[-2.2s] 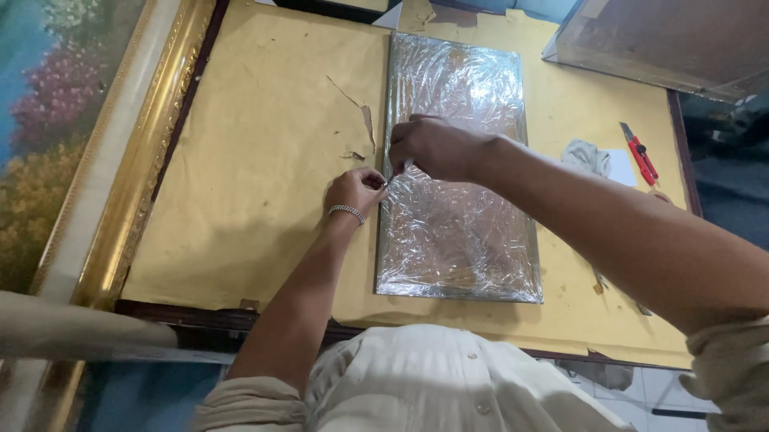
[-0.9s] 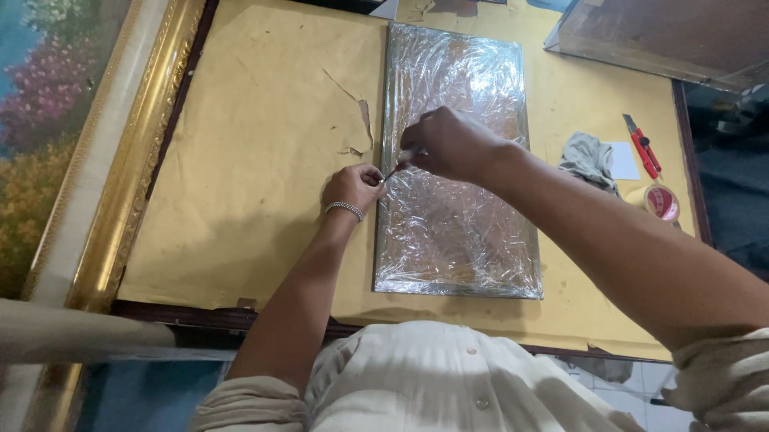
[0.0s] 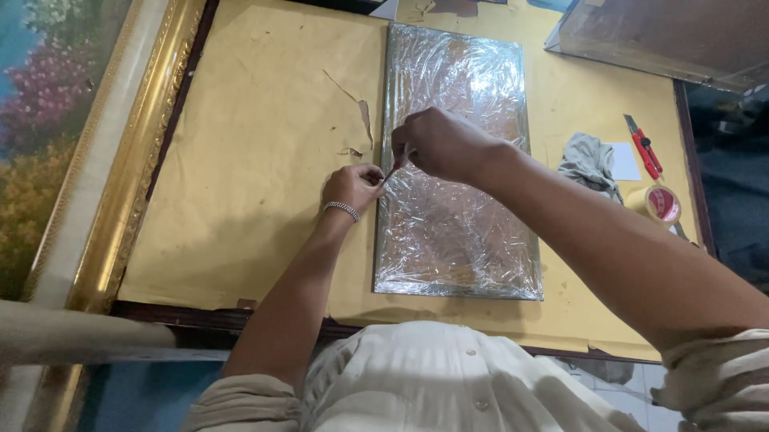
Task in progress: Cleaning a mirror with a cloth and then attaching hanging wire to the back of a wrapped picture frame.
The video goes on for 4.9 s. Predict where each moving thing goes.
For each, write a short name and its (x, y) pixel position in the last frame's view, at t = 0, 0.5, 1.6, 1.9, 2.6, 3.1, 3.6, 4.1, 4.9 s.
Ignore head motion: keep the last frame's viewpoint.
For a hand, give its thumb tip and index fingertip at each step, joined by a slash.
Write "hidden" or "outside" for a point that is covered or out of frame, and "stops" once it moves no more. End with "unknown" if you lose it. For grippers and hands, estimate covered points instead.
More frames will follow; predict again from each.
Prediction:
red-collared screwdriver: (400, 160) (403, 156) (399, 168) (399, 169) (399, 174) (397, 173) (387, 180) (403, 173) (401, 178)
right hand: (410, 159)/(400, 158) (415, 157)/(394, 150) (407, 172)/(395, 170) (412, 172)/(399, 173) (411, 175)/(396, 171) (407, 174)/(395, 171) (383, 165)/(409, 166) (415, 158)/(424, 161) (412, 166)/(401, 170)

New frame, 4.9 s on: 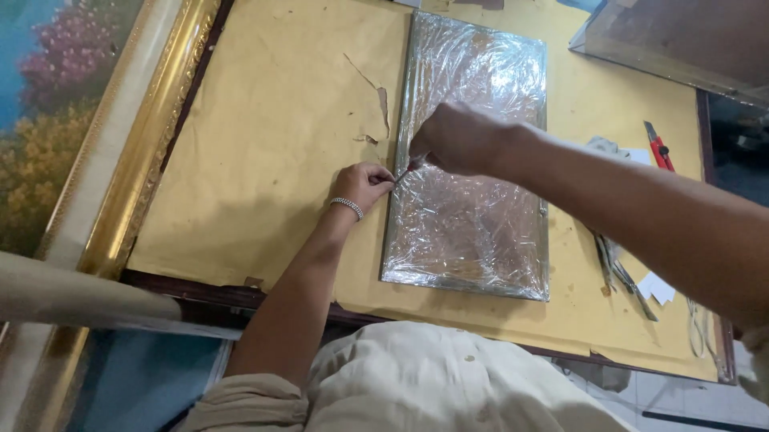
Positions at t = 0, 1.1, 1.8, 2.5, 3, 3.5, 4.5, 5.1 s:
right hand: (428, 153)/(415, 157) (415, 155)/(420, 165) (416, 147)/(434, 156) (422, 159)/(418, 163) (426, 157)/(425, 157) (428, 142)/(438, 153) (432, 144)/(438, 144) (447, 164)/(426, 148)

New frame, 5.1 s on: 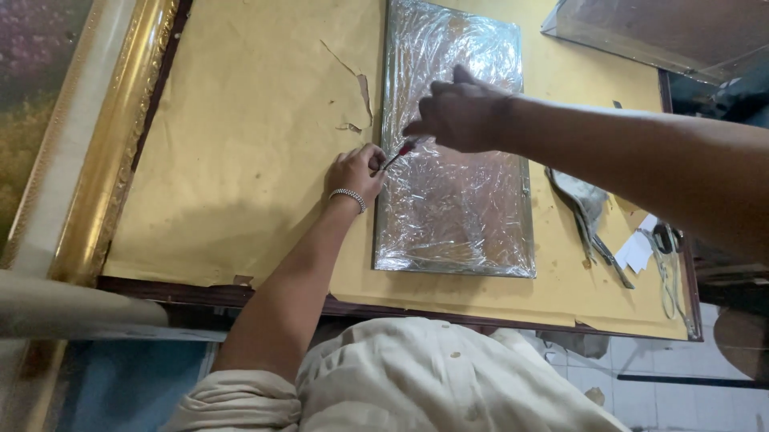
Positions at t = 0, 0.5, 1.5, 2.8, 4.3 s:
red-collared screwdriver: (407, 146) (406, 144) (403, 143) (578, 250) (580, 244)
white hanging cord: (669, 287) (669, 287) (669, 287) (669, 287) (715, 267)
left hand: (384, 174)/(381, 163) (384, 173)/(384, 163) (383, 173)/(377, 182) (523, 238)/(532, 217) (664, 279)/(660, 276)
right hand: (433, 144)/(411, 130) (426, 146)/(400, 127) (408, 145)/(408, 121) (581, 267)/(596, 254) (718, 285)/(713, 284)

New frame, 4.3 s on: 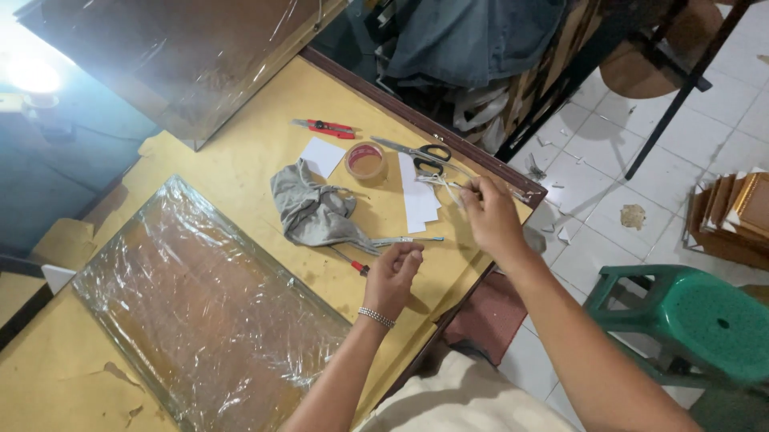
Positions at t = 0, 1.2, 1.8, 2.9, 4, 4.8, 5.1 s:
white hanging cord: (446, 184) (241, 352) (230, 378) (272, 345) (258, 354) stops
left hand: (414, 254)/(418, 246) (140, 422)/(147, 418) (163, 426)/(167, 416) (185, 417)/(187, 416) (172, 429)/(169, 428) stops
right hand: (459, 198)/(463, 194) (289, 291)/(304, 276) outside (181, 404)/(172, 405) (181, 416)/(170, 410) (178, 420)/(177, 414) (177, 425)/(175, 418)

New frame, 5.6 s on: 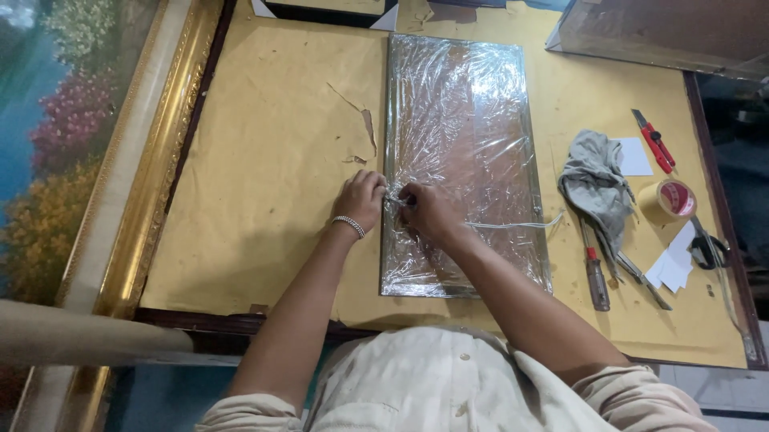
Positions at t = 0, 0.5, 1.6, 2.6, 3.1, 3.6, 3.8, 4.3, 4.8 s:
white hanging cord: (487, 226) (434, 179) (479, 169) (480, 162) (515, 194) (507, 232) (502, 248) (498, 217) (524, 208)
left hand: (383, 188)/(384, 189) (378, 124)/(379, 121) (475, 171)/(474, 167) (444, 183)/(447, 148) (423, 225)/(406, 174) (473, 198)/(474, 193) (518, 211)/(524, 206) (543, 208)/(539, 205) (543, 204)/(543, 203)
right hand: (400, 211)/(401, 199) (463, 182)/(461, 184) (494, 180)/(494, 171) (524, 144)/(520, 151) (682, 142)/(676, 148) (607, 223)/(611, 220) (585, 228)/(585, 229) (554, 221)/(557, 226) (541, 218)/(543, 225)

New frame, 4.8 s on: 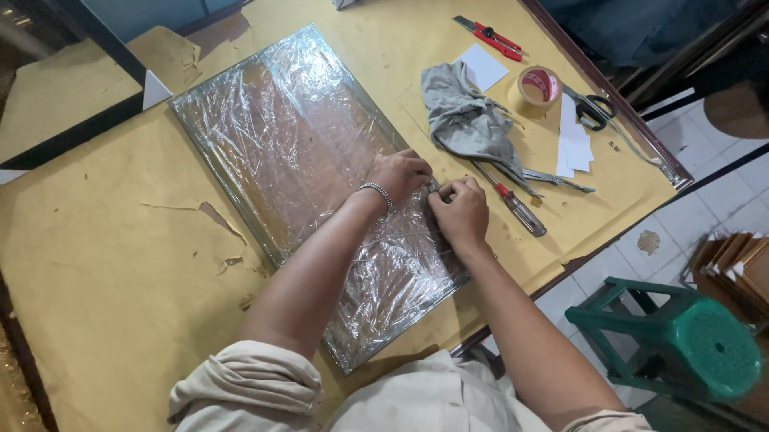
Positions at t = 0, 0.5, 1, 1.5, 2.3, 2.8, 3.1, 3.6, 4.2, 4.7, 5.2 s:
white hanging cord: (415, 196) (407, 197) (409, 197) (410, 197) (414, 190) (431, 168) (351, 232) (349, 246) (363, 238) (375, 240) (369, 246)
left hand: (429, 178)/(428, 177) (428, 178)/(426, 174) (426, 184)/(422, 177) (426, 184)/(423, 177) (420, 179)/(425, 178) (434, 155)/(432, 149) (414, 220)/(401, 198) (414, 212)/(412, 208) (416, 191)/(414, 186) (432, 184)/(418, 179) (442, 219)/(428, 220)
right hand: (434, 198)/(440, 201) (432, 196)/(438, 200) (431, 193)/(437, 197) (430, 191)/(437, 193) (426, 187)/(436, 189) (432, 170)/(433, 166) (445, 164)/(434, 160) (419, 195)/(415, 191) (432, 191)/(422, 184) (442, 190)/(438, 174) (444, 164)/(446, 162)

